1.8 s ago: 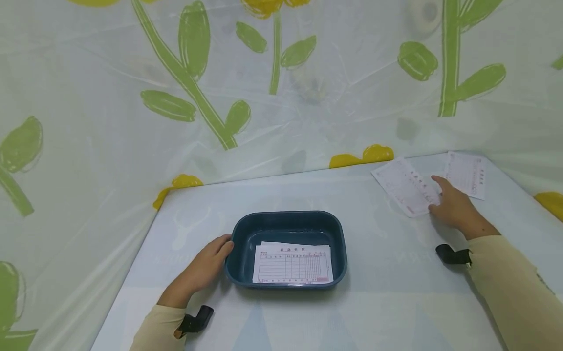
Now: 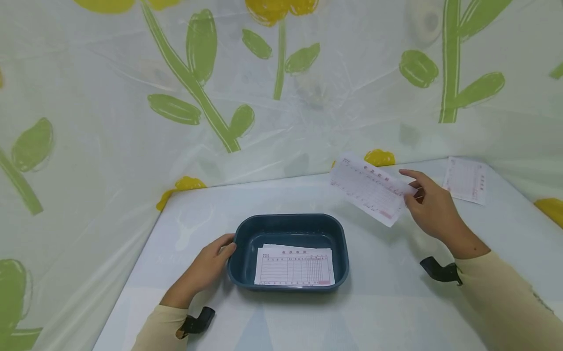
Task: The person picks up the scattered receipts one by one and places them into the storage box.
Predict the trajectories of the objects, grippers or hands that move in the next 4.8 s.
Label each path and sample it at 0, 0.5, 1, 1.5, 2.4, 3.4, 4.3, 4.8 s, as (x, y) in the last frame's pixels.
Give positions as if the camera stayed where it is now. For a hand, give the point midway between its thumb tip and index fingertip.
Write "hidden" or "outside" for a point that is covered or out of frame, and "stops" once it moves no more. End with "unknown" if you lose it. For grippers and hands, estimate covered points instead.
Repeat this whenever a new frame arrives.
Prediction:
white paper receipt with red print: (370, 189) (359, 194) (345, 203) (326, 222) (314, 241) (309, 255) (311, 264) (309, 263)
dark teal plastic storage box: (288, 253) (289, 252) (297, 252) stops
left hand: (235, 239) (236, 241) (241, 244) (244, 244) stops
right hand: (403, 184) (392, 188) (379, 195) (358, 212) (342, 226) (335, 244) (335, 252) (336, 252)

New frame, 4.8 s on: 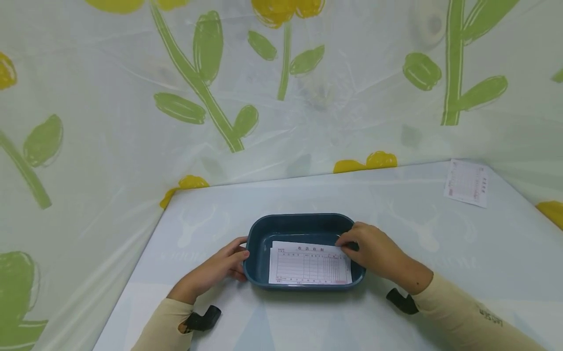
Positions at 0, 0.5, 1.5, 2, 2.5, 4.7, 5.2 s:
right hand: (339, 252) (338, 250) (367, 215) (399, 202) (436, 186) unknown

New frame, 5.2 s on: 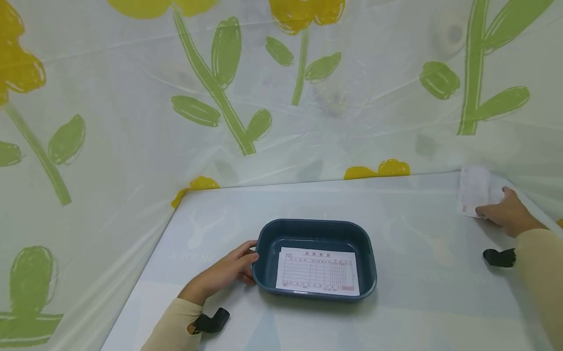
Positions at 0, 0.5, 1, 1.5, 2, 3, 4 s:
white paper receipt with red print: hidden (473, 184) (474, 184) (442, 188) (417, 196) (348, 224) (329, 263)

